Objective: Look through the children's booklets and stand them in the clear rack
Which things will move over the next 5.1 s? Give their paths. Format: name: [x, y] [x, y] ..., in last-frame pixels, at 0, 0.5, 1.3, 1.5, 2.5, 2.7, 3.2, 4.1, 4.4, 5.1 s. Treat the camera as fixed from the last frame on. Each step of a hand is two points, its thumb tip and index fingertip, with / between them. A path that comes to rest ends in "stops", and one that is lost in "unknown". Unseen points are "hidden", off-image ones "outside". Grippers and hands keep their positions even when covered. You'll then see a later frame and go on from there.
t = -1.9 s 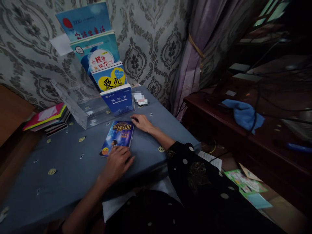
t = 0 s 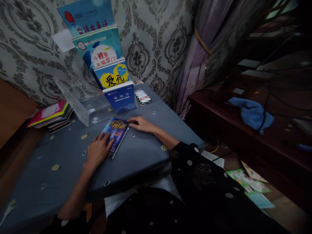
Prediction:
left hand: [113, 139]/[111, 133] [124, 151]/[126, 141] [125, 147]/[126, 141] [122, 144]/[125, 137] [114, 125]/[116, 120] [112, 125]/[114, 120] [111, 125]/[112, 121] [115, 125]/[115, 121] [115, 124]/[114, 121] [124, 123]/[127, 117]
right hand: [130, 125]/[126, 123] [126, 127]/[122, 123] [124, 137]/[121, 126] [124, 138]/[121, 126] [116, 133]/[114, 123] [115, 131]/[115, 121] [114, 130]/[119, 119] [121, 153]/[121, 132] [125, 151]/[122, 134] [126, 151]/[123, 133]

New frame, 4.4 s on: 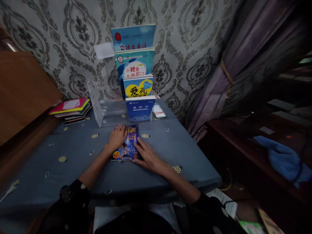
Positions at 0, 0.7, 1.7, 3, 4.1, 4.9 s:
blue-purple book with gold title: [125, 142] [125, 143] [126, 142] [126, 143] [129, 145] [135, 151]
left hand: [127, 131]/[126, 127] [136, 132]/[139, 127] [133, 163]/[141, 156] [124, 136]/[121, 129] [121, 126]/[124, 128] [129, 168]/[135, 160]
right hand: [132, 161]/[132, 143] [132, 162]/[133, 142] [133, 160]/[138, 134] [131, 147]/[133, 135] [136, 136]/[137, 125] [151, 164]/[139, 162]

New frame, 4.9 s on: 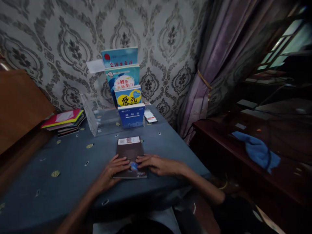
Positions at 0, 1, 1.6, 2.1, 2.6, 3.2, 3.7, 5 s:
blue-purple book with gold title: [130, 157] [130, 157] [128, 134] [131, 116] [133, 116] [135, 113] [132, 115] [134, 115]
left hand: [126, 175]/[131, 166] [124, 172]/[131, 164] [125, 136]/[122, 132] [125, 114]/[123, 108] [126, 112]/[125, 107] [127, 113]/[124, 101] [125, 115]/[124, 102] [123, 119]/[118, 108]
right hand: [146, 167]/[134, 167] [139, 161]/[131, 155] [140, 134]/[137, 131] [141, 114]/[138, 109] [141, 113]/[140, 108] [142, 113]/[141, 109] [143, 114]/[142, 109] [139, 115]/[143, 105]

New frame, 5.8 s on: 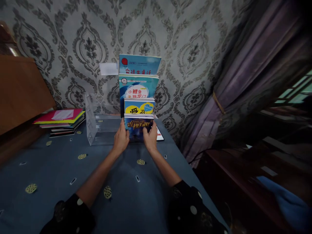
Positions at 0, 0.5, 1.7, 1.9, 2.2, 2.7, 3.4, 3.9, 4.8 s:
pink booklet: [60, 115] [60, 115] [60, 115] [60, 115] [60, 115] [60, 115] [60, 115] [60, 116] [53, 140]
left hand: [128, 131]/[123, 117] [127, 130]/[123, 117] [127, 131]/[124, 117] [127, 131]/[123, 117] [129, 129]/[122, 115] [88, 112]/[86, 106] [78, 116]/[73, 115] [72, 121]/[69, 120] [43, 161]/[54, 155]
right hand: [144, 128]/[150, 119] [145, 119]/[150, 112] [145, 120]/[149, 113] [145, 119]/[150, 112] [149, 118]/[155, 111] [98, 168]/[90, 158] [94, 189]/[90, 180] [94, 184]/[89, 179] [95, 178]/[91, 171]

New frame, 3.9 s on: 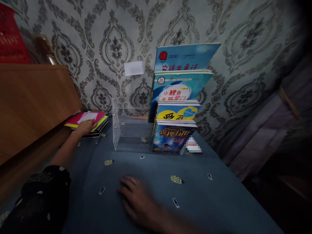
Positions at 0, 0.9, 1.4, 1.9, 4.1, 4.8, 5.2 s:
pink booklet: [86, 119] [82, 146] [96, 196] [134, 211] [146, 205] [150, 211] [150, 210]
left hand: [97, 124]/[94, 123] [74, 167]/[82, 160] [84, 169]/[85, 160] [111, 177]/[115, 166] [128, 159]/[132, 157] [123, 165]/[128, 163] [123, 162]/[117, 172]
right hand: [123, 201]/[117, 194] [123, 194]/[118, 184] [120, 191]/[117, 182] [117, 214]/[118, 199] [169, 214]/[151, 206] [155, 182]/[149, 174] [155, 182]/[150, 175]

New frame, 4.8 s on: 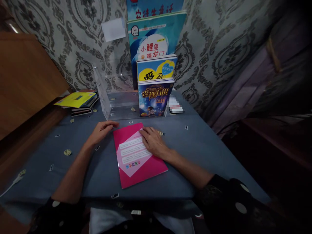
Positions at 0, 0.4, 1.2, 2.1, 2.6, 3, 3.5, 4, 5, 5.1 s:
pink booklet: [138, 154] [138, 154] [138, 154] [137, 153] [138, 153] [134, 153] [128, 153] [128, 154] [131, 152] [130, 152]
left hand: [113, 125]/[118, 125] [113, 123]/[110, 132] [117, 116]/[120, 124] [118, 145]/[122, 139] [118, 146]/[120, 139] [118, 143]/[120, 138] [125, 135]/[127, 129] [140, 136]/[146, 130] [145, 193]/[159, 164] [145, 190]/[159, 164]
right hand: [143, 136]/[138, 132] [143, 136]/[139, 133] [142, 137]/[139, 134] [118, 141]/[112, 133] [127, 137]/[129, 127] [138, 133]/[137, 124] [146, 126]/[142, 119] [147, 123]/[142, 119] stops

